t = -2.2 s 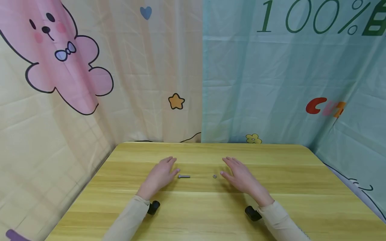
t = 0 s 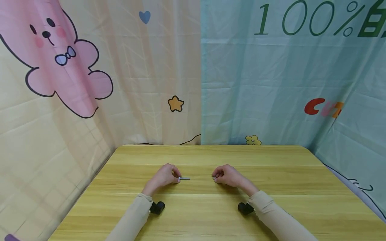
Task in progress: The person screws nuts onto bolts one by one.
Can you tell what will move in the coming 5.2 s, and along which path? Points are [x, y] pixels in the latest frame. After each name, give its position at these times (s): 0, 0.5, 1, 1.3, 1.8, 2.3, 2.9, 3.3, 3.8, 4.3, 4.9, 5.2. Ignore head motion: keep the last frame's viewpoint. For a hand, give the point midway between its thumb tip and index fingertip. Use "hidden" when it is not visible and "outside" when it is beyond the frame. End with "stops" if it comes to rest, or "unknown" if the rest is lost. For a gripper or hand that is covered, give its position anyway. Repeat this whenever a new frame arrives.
silver metal bolt: [184, 179] [184, 179] [185, 175] [186, 171] [187, 167] [187, 163] [187, 161] [187, 159] [188, 157] [190, 155] [193, 155] [195, 156]
small silver hex nut: [215, 178] [215, 178] [215, 178] [215, 178] [215, 177] [215, 175] [213, 168] [213, 164] [214, 161] [213, 156] [211, 155] [209, 155]
left hand: [179, 181] [179, 180] [180, 177] [180, 174] [181, 170] [181, 166] [181, 163] [181, 161] [183, 159] [184, 157] [187, 157] [190, 158]
right hand: [212, 180] [213, 180] [213, 180] [213, 180] [213, 179] [213, 177] [212, 170] [212, 167] [212, 163] [211, 158] [209, 157] [207, 157]

